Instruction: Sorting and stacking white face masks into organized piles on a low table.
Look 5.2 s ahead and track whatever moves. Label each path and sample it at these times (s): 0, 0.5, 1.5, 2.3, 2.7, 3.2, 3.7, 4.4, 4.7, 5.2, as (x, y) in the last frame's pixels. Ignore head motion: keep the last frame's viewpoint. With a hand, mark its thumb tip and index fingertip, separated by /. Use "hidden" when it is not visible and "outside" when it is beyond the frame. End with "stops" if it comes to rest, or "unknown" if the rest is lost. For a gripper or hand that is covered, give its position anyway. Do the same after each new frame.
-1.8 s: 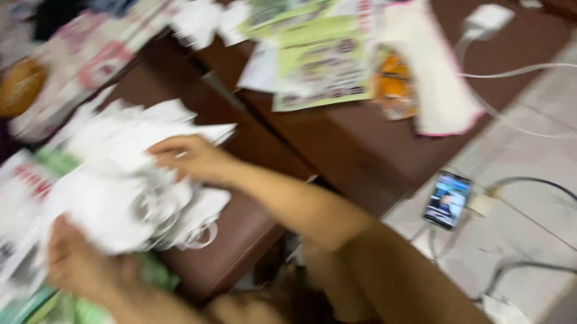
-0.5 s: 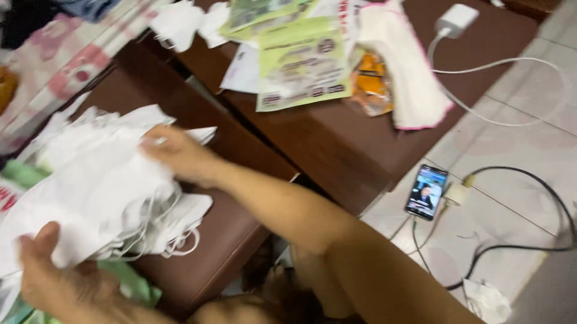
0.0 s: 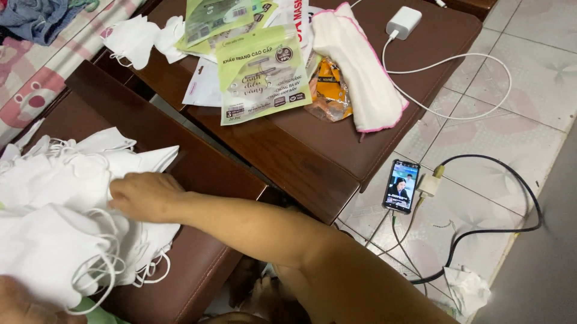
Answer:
stack of white face masks: (50, 257) (53, 253) (64, 244) outside (84, 240) (24, 283) (25, 283) (26, 281) (52, 264) (23, 279)
white face mask: hidden hidden hidden (93, 187) (82, 220) hidden hidden hidden hidden hidden
white face mask: hidden hidden hidden hidden hidden hidden (114, 206) (84, 187) (76, 200) hidden
right hand: (113, 206)/(119, 200) (122, 210)/(112, 204) (119, 185)/(122, 184) (115, 170)/(116, 164) (100, 200)/(107, 195) (126, 227)/(119, 196) (130, 193)/(130, 190) (116, 166)/(116, 164) (113, 169)/(113, 168) (131, 204)/(136, 171)

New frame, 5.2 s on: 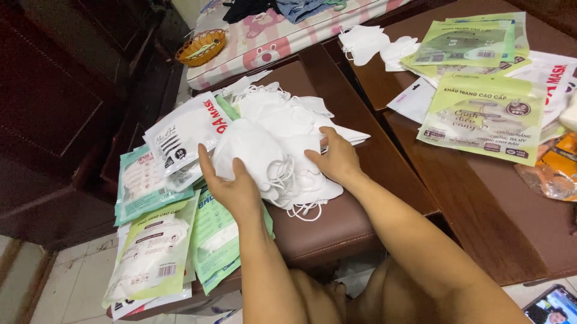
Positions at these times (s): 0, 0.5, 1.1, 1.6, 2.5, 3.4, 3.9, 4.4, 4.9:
stack of white face masks: (251, 157) (264, 159) (273, 156) (237, 150) (267, 152) (252, 152) (287, 167) (290, 156) (231, 152)
left hand: (239, 162)/(201, 145) (247, 161)/(235, 143) (257, 156)/(240, 146) (222, 164)/(217, 154) (243, 154)/(238, 148) (233, 161)/(224, 145) (266, 160)/(273, 149) (277, 150)/(266, 144) (215, 167)/(196, 156)
right hand: (310, 153)/(324, 132) (325, 122)/(327, 123) (307, 144)/(308, 143) (309, 151)/(310, 137) (305, 146)/(307, 139) (328, 130)/(329, 124) (328, 123)/(328, 123) (313, 137)/(314, 135) (302, 164)/(306, 150)

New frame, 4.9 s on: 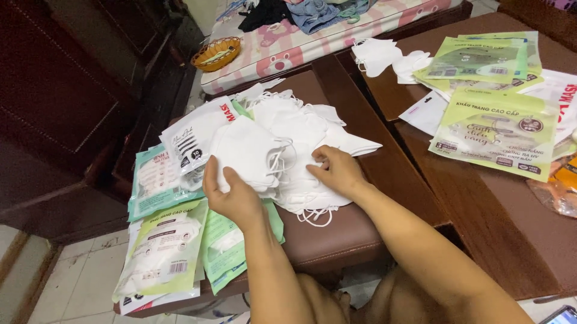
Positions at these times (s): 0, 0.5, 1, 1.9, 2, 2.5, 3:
stack of white face masks: (245, 155) (244, 154) (291, 173) (277, 161) (282, 160) (311, 167) (301, 162)
white face mask: hidden hidden hidden (323, 146) (333, 127) (312, 153) hidden
left hand: (230, 169)/(212, 157) (230, 168)/(224, 156) (260, 159)/(266, 155) (254, 158)/(242, 157) (260, 158)/(249, 157) (281, 152)/(277, 160) (282, 154)/(274, 150)
right hand: (312, 170)/(316, 157) (315, 169)/(318, 166) (314, 154)/(319, 149) (325, 143)/(327, 132) (354, 126)/(357, 113) (326, 151)/(328, 135) (326, 147)/(329, 133)

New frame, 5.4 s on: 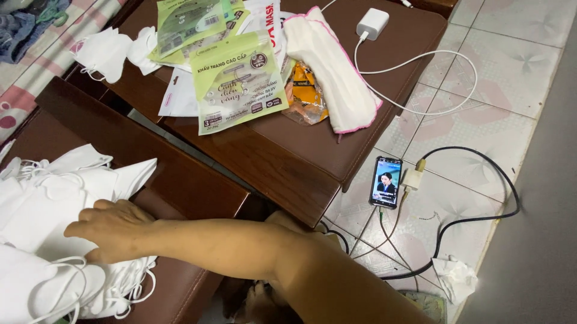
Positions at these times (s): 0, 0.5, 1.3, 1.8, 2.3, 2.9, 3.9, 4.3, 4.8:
stack of white face masks: hidden hidden (50, 289) (83, 258) (131, 249) (139, 266) (94, 270) (66, 267) (10, 307)
right hand: (94, 259)/(73, 236) (107, 257)/(101, 257) (74, 213)/(61, 197) (86, 198)/(73, 190) (22, 259)/(9, 254) (83, 244)/(81, 232) (80, 227)/(72, 191) (104, 216)/(83, 200) (121, 248)/(122, 229)

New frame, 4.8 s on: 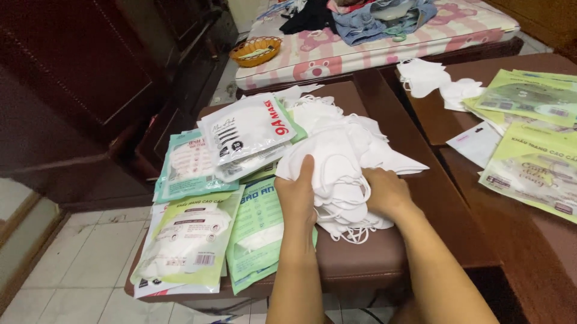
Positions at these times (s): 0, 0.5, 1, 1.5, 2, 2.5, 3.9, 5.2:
stack of white face masks: (325, 173) (311, 181) (313, 190) (290, 183) (290, 180) (318, 180) (313, 186) (361, 187)
white face mask: hidden hidden hidden (357, 184) (382, 131) (325, 165) hidden hidden
left hand: (311, 154)/(298, 153) (298, 173)/(298, 172) (299, 169)/(280, 176) (273, 172)/(266, 171) (276, 174)/(265, 173) (292, 166)/(287, 167) (301, 176)/(264, 163) (353, 200)/(317, 149)
right hand: (354, 194)/(359, 184) (416, 145)/(420, 138) (359, 157)/(361, 152) (347, 199)/(358, 181) (397, 143)/(397, 140) (347, 169)/(348, 173) (338, 180)/(357, 134) (364, 201)/(363, 174)

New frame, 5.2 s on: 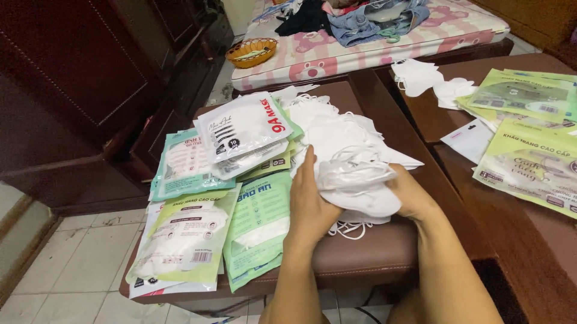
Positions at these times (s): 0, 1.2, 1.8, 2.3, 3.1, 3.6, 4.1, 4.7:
stack of white face masks: (356, 184) (321, 175) (333, 174) (316, 180) (315, 179) (311, 179) (321, 184) (369, 226)
light green mask pouch: (532, 167) (532, 167) (532, 167) (532, 167) (549, 161) (545, 157) (357, 140) (331, 176)
left hand: (349, 197)/(313, 147) (311, 176)/(276, 156) (338, 180)/(293, 160) (318, 188)/(307, 178) (315, 190)/(306, 180) (312, 189)/(304, 178) (316, 198)/(312, 178) (357, 229)/(359, 207)
right hand: (359, 198)/(359, 172) (377, 155)/(380, 132) (338, 178)/(366, 131) (401, 164)/(401, 150) (472, 180)/(498, 172) (492, 165)/(505, 169) (405, 170)/(395, 164) (401, 210)/(378, 168)

